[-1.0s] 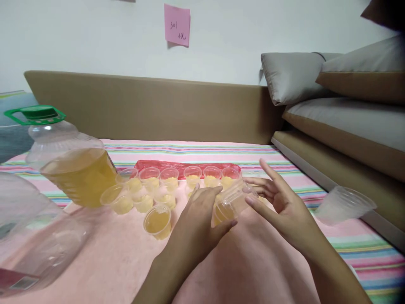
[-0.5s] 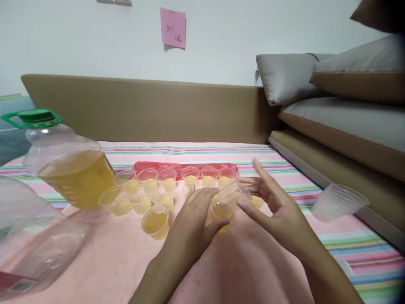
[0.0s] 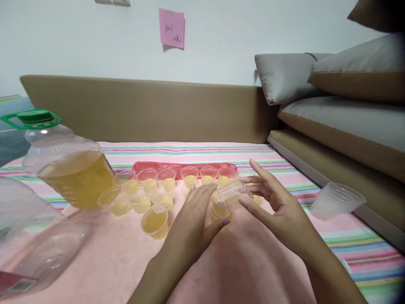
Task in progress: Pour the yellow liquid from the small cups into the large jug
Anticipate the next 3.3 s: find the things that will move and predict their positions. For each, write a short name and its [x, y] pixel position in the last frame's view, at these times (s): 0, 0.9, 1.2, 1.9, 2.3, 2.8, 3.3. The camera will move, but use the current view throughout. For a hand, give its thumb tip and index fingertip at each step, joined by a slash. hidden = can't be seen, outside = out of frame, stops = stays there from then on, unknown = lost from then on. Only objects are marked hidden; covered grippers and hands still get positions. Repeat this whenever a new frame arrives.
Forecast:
left hand: [224, 217]/[217, 187] [222, 214]/[218, 187] [221, 212]/[218, 186] [221, 212]/[218, 187] [222, 211]/[216, 182] [221, 212]/[217, 185] [217, 211]/[215, 184]
right hand: [242, 198]/[252, 160] [241, 199]/[240, 170] [241, 199]/[261, 156] [240, 200]/[239, 170] [240, 199]/[236, 176] stops

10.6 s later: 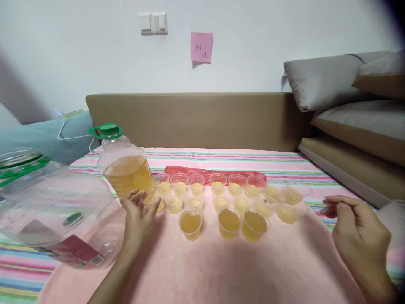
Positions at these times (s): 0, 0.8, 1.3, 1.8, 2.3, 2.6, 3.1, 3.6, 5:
small clear plastic cup: [153, 202] [207, 194] [215, 187] [205, 187] [206, 189] [208, 191] [206, 195] [202, 195] [190, 184]
left hand: [162, 198]/[138, 193] [216, 198]/[185, 164] [165, 178]/[162, 172] [163, 204]/[166, 191] [173, 209]/[167, 187] [173, 207]/[169, 188] [173, 207]/[167, 187] [170, 194]/[166, 185] [192, 194]/[189, 175]
right hand: [338, 205]/[327, 200] [207, 219]/[216, 180] [214, 193]/[220, 175] [206, 191]/[208, 175] [205, 196]/[204, 178] [207, 198]/[205, 181] [208, 199]/[201, 182] [204, 200]/[198, 182] [194, 188]/[192, 164]

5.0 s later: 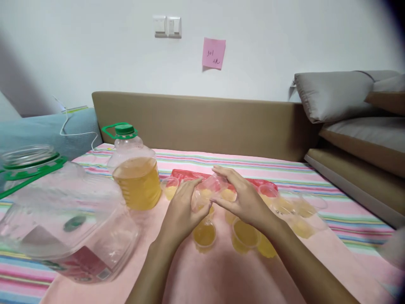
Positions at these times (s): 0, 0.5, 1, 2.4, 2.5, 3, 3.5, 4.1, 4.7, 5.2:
left hand: [207, 200]/[204, 180] [206, 204]/[200, 185] [205, 204]/[201, 185] [205, 204]/[203, 185] [205, 204]/[203, 185] [205, 203]/[203, 184] [209, 205]/[201, 179] [192, 191]/[192, 175] [203, 201]/[199, 183] [202, 200]/[202, 182]
right hand: [212, 194]/[211, 169] [215, 189]/[232, 154] [216, 193]/[234, 155] [212, 196]/[213, 169] [213, 195]/[215, 166] [213, 196]/[211, 173] [215, 194]/[217, 167] [212, 196]/[210, 178] [213, 195]/[235, 154] [213, 195]/[222, 161]

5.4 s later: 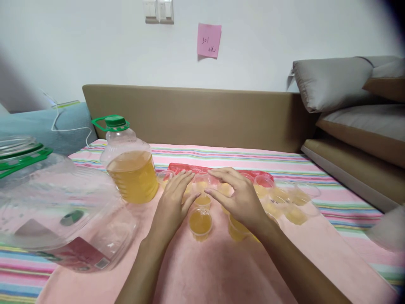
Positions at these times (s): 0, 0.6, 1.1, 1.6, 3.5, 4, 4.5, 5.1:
small clear plastic cup: [204, 184] [215, 165] [198, 172] [220, 174] hidden outside stops
left hand: [199, 193]/[196, 175] [193, 184]/[192, 186] [204, 185]/[200, 174] [218, 198]/[210, 174] unknown
right hand: [207, 187]/[205, 170] [226, 167]/[232, 168] [207, 181]/[214, 179] [224, 175]/[237, 152] unknown

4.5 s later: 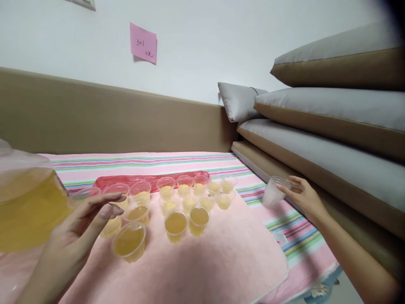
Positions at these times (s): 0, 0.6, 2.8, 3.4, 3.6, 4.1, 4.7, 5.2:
small clear plastic cup: [111, 225] [111, 225] [111, 225] [111, 228] [111, 228] [108, 224] [113, 202] [170, 186]
left hand: [111, 206]/[115, 198] [113, 207]/[115, 198] [61, 206]/[77, 213] [92, 226]/[99, 212] [91, 234]/[99, 213] [101, 232]/[91, 204] [104, 217]/[88, 193] [92, 214]/[102, 205]

